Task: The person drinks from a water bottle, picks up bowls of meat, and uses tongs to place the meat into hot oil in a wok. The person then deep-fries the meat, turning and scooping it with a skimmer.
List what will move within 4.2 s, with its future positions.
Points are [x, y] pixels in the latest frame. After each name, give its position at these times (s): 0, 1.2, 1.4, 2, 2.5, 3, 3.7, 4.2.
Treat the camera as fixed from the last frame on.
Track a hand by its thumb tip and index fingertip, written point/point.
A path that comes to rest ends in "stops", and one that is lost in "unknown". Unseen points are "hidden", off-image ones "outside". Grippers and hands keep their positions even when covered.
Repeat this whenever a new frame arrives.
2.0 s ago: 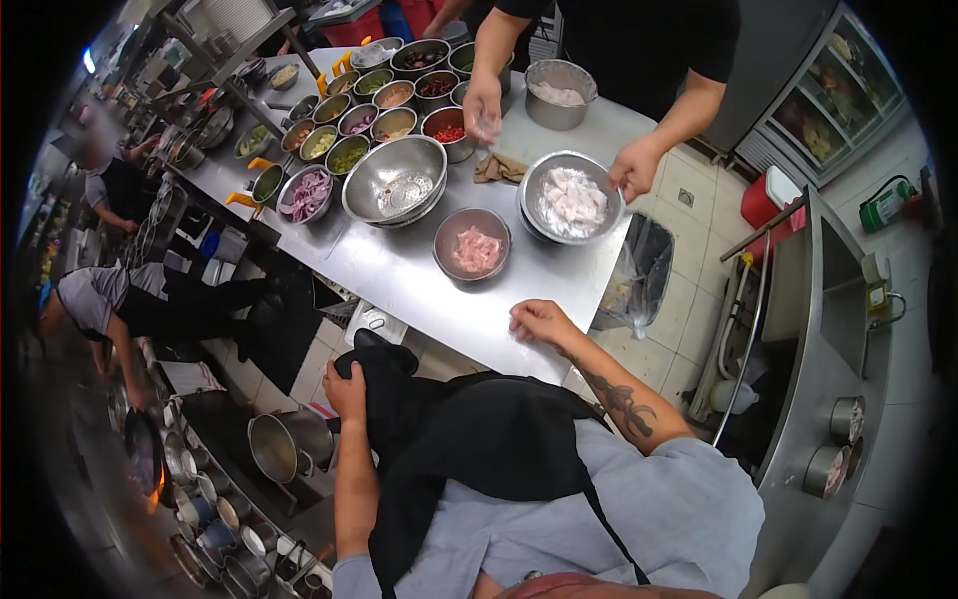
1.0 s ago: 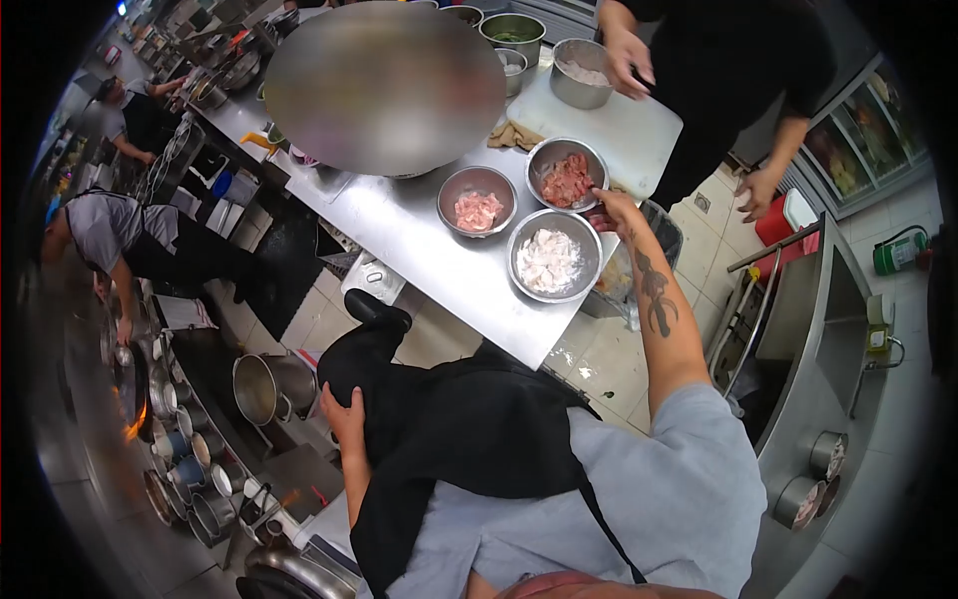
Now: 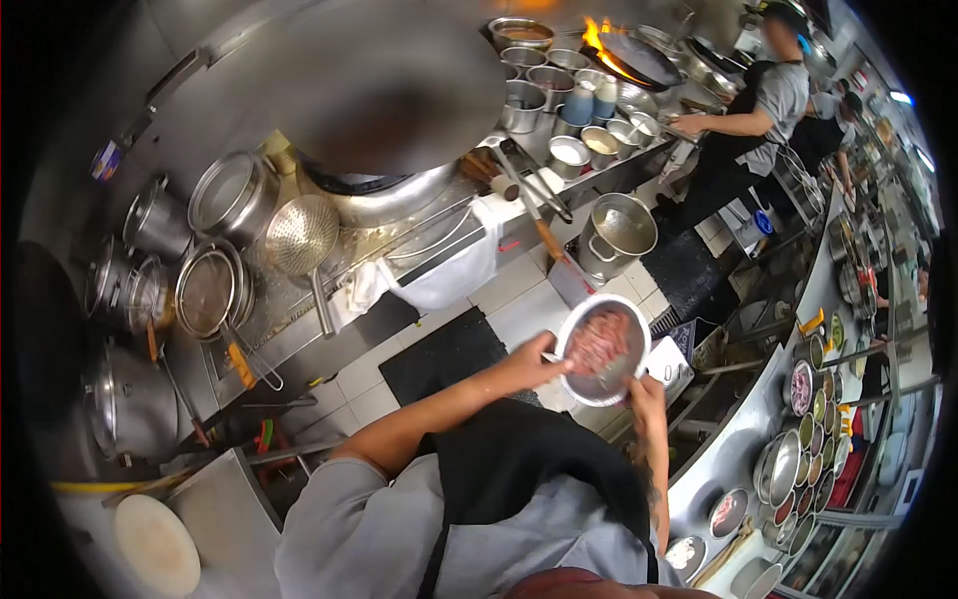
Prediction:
steel bowl for red meat: [603, 349] [369, 276] [374, 267] [360, 228] [323, 194] stops
long metal tongs: [534, 180] [540, 197] [538, 184] [538, 163] [408, 180] [399, 156] [437, 129] [408, 128]
red meat pieces: [600, 343] [377, 272] [381, 262] [361, 225] [317, 195] stops
left hand: [564, 366]/[561, 350] [366, 320]/[361, 317] [373, 307]/[369, 306] [351, 266]/[351, 262] [319, 229]/[321, 226] [317, 220]/[319, 217] stops
right hand: [627, 379]/[622, 387] [561, 211]/[556, 222] [549, 191]/[556, 202] [557, 191]/[565, 180] [449, 168]/[433, 146] [428, 137]/[416, 130] [466, 131]/[467, 119] [443, 125]/[432, 105]

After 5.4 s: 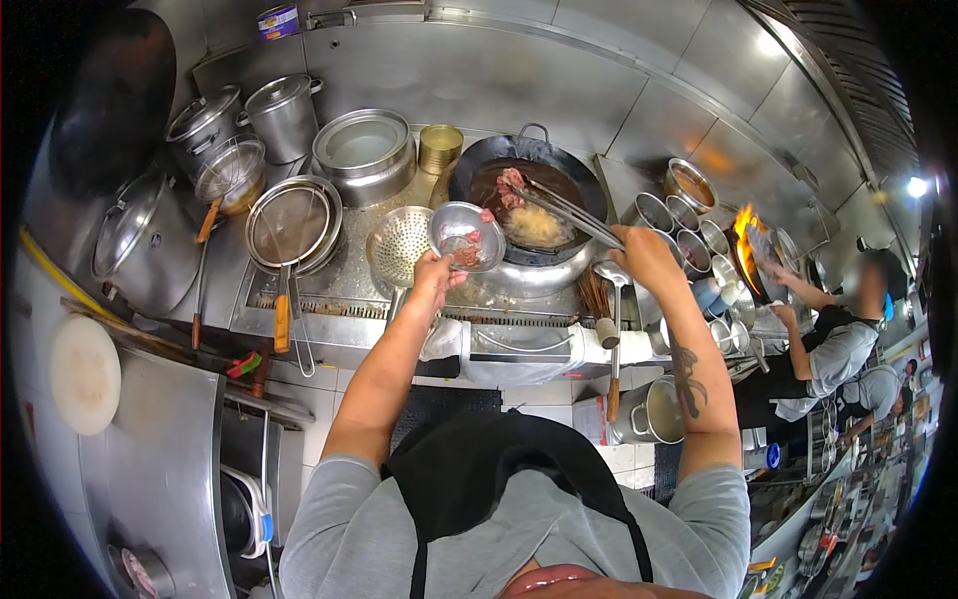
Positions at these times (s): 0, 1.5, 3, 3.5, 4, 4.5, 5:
steel bowl for red meat: [465, 238] [464, 240] [463, 236] [457, 258] [383, 368] outside hidden
long metal tongs: [573, 216] [563, 232] [588, 242] [655, 297] hidden hidden hidden
left hand: [451, 255]/[451, 254] [451, 256]/[448, 258] [448, 254]/[442, 256] [440, 282]/[439, 282] [384, 404]/[381, 396] outside [278, 547]/[281, 545]
right hand: [617, 254]/[616, 241] [599, 269]/[602, 254] [616, 280]/[622, 266] [653, 336]/[662, 331] [630, 352]/[639, 346] [578, 344]/[590, 329] [575, 359]/[588, 341]

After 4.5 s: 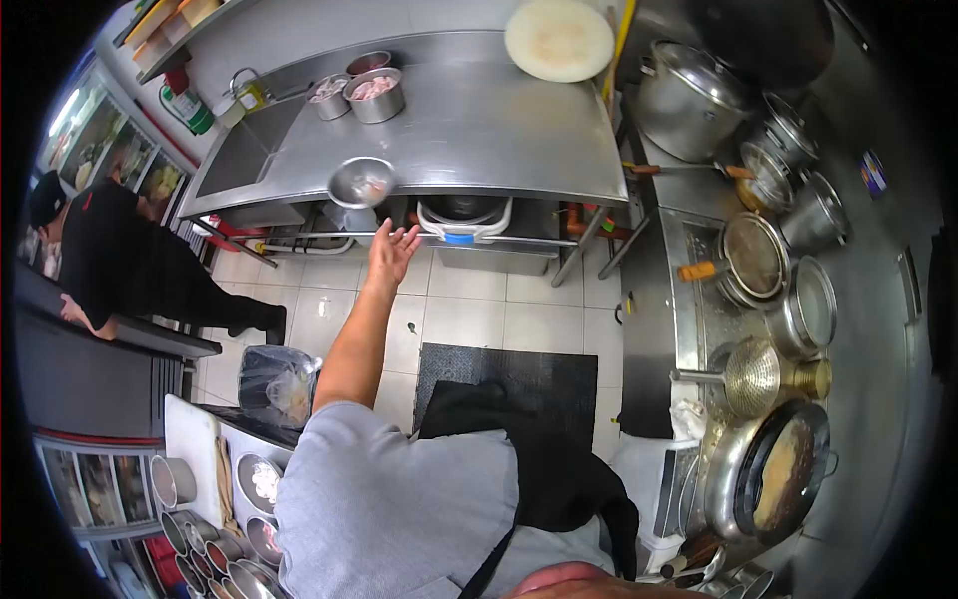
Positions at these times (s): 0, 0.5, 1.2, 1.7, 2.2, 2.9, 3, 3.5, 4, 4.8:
left hand: [393, 220]/[402, 225] [471, 257]/[468, 259] [569, 355]/[565, 349] [645, 449]/[648, 432] [629, 455]/[628, 442] [599, 516]/[604, 507] [599, 531]/[610, 527] [603, 546]/[614, 546] [611, 546]/[620, 549] [589, 392]/[590, 387]
right hand: [672, 543]/[680, 551] [669, 543]/[680, 552] [524, 550]/[528, 555] [426, 532]/[427, 529] [396, 458]/[393, 445] [383, 429]/[387, 423] [391, 428]/[394, 422] [410, 421]/[410, 412] [405, 445]/[404, 442] [418, 522]/[418, 521]

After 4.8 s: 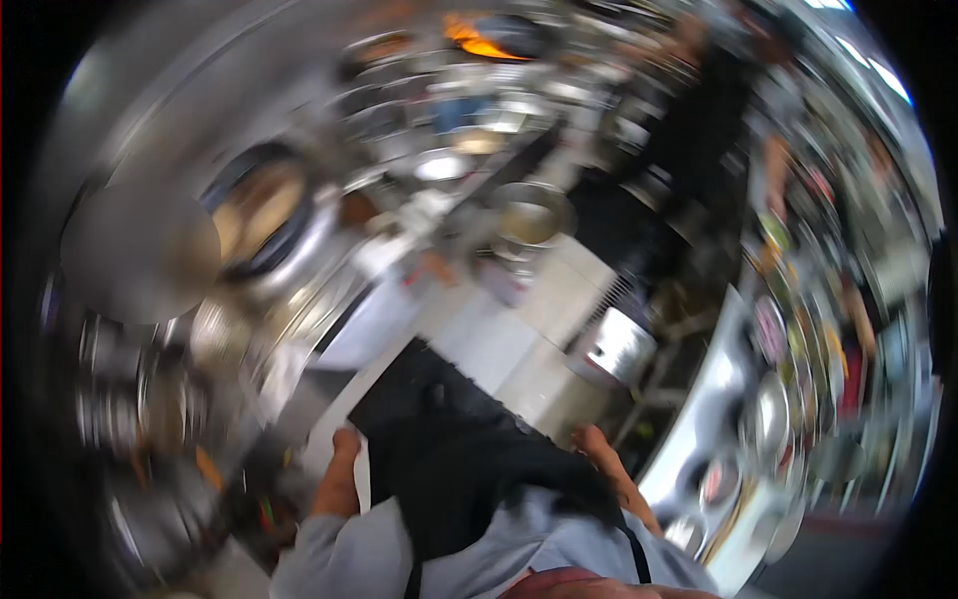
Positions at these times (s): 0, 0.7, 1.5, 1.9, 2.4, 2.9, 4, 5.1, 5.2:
flat mesh skimmer with metal handle: [164, 405] [164, 405] [145, 383] [168, 249] [227, 204] [236, 202] [250, 171] [236, 195] [223, 191]
left hand: [355, 439]/[353, 442] [360, 544]/[366, 551] [367, 554]/[372, 559] [359, 527]/[361, 530] [370, 503]/[371, 501] [388, 537]/[390, 537] [379, 535]/[379, 535] [360, 518]/[360, 520] [361, 518]/[362, 520]
right hand: [572, 436]/[572, 435] [269, 451]/[269, 444] [186, 436]/[188, 435] [245, 277]/[237, 265] [309, 209]/[311, 204] [290, 228]/[301, 236] [279, 211]/[285, 211] [272, 224]/[280, 230] [264, 227]/[272, 234]

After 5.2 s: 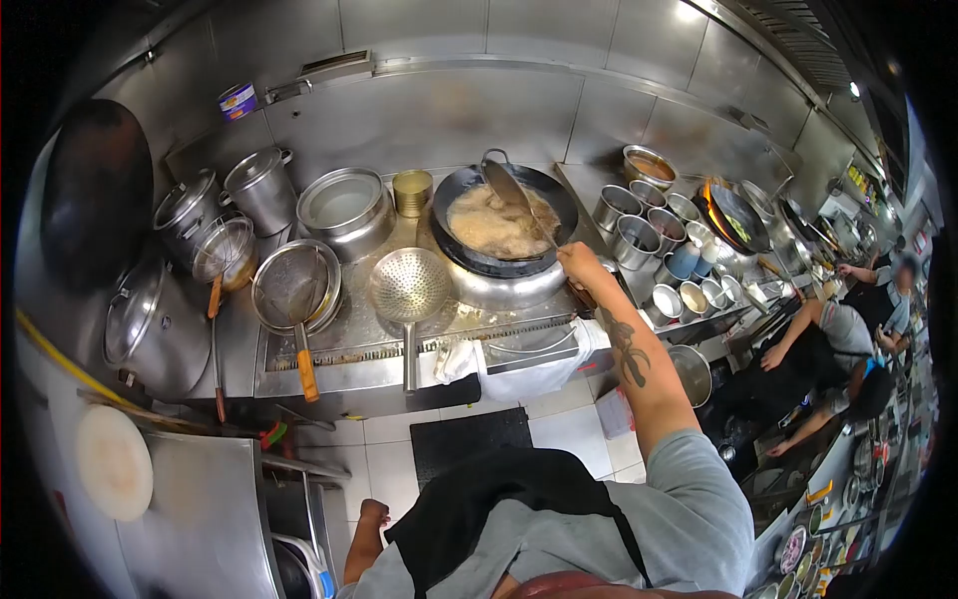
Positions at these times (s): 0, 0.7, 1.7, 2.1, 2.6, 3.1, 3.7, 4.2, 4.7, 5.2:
flat mesh skimmer with metal handle: [506, 186] [544, 169] [503, 177] [546, 165] [545, 220] [536, 207] [539, 195] [545, 178] [554, 176] [544, 199]
left hand: [386, 515]/[385, 517] [390, 534]/[390, 535] [404, 557]/[403, 558] [398, 536]/[397, 537] [397, 531]/[396, 532] [398, 537]/[396, 539] [399, 536]/[397, 538] [398, 536]/[395, 538] [399, 538]/[395, 539] [398, 549]/[395, 551]
right hand: [558, 254]/[558, 264] [589, 239]/[585, 245] [546, 236]/[542, 241] [593, 238]/[588, 238] [590, 272]/[583, 274] [584, 266]/[577, 270] [570, 260]/[567, 267] [584, 261]/[580, 266] [595, 257]/[592, 253] [564, 245]/[559, 244]

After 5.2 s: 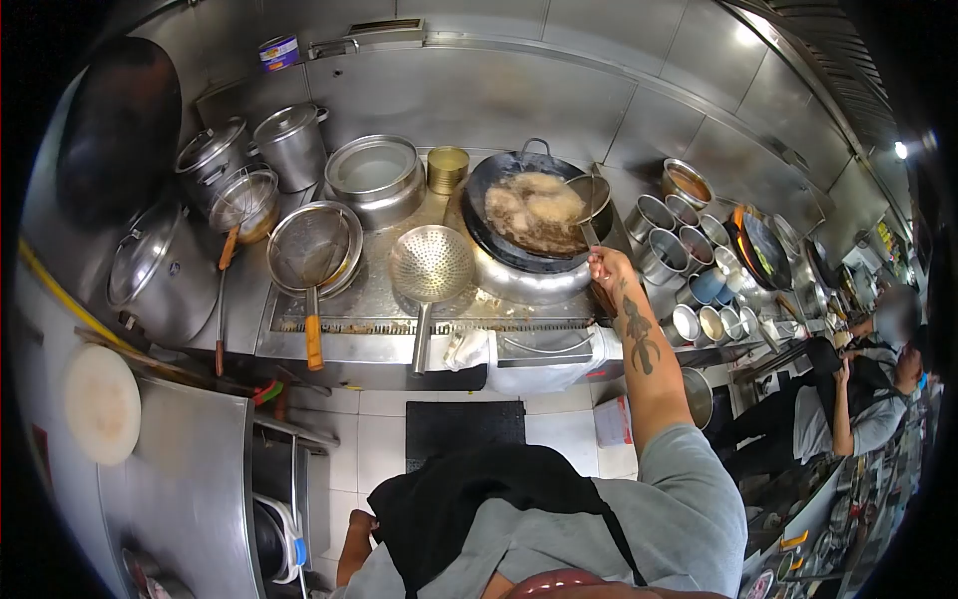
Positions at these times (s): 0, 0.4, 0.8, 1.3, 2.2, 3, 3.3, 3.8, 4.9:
flat mesh skimmer with metal handle: [584, 199] [544, 171] [560, 152] [588, 214] [527, 188] [539, 193] [486, 207] [430, 225] [588, 202]
red meat pieces: hidden hidden hidden hidden [523, 187] [532, 191] [482, 211] [434, 269] [434, 269]
left hand: [377, 527]/[374, 529] [377, 533]/[375, 535] [374, 518]/[372, 519] [373, 510]/[372, 512] [373, 538]/[373, 541] [371, 526]/[369, 529] [387, 425]/[392, 428] [420, 354]/[425, 360] [382, 515]/[381, 522]
right hand: [596, 250]/[591, 248] [579, 229]/[576, 235] [613, 231]/[610, 236] [637, 276]/[630, 277] [555, 236]/[554, 238] [589, 275]/[579, 272] [566, 302]/[555, 302] [507, 336]/[505, 329] [601, 261]/[596, 259]

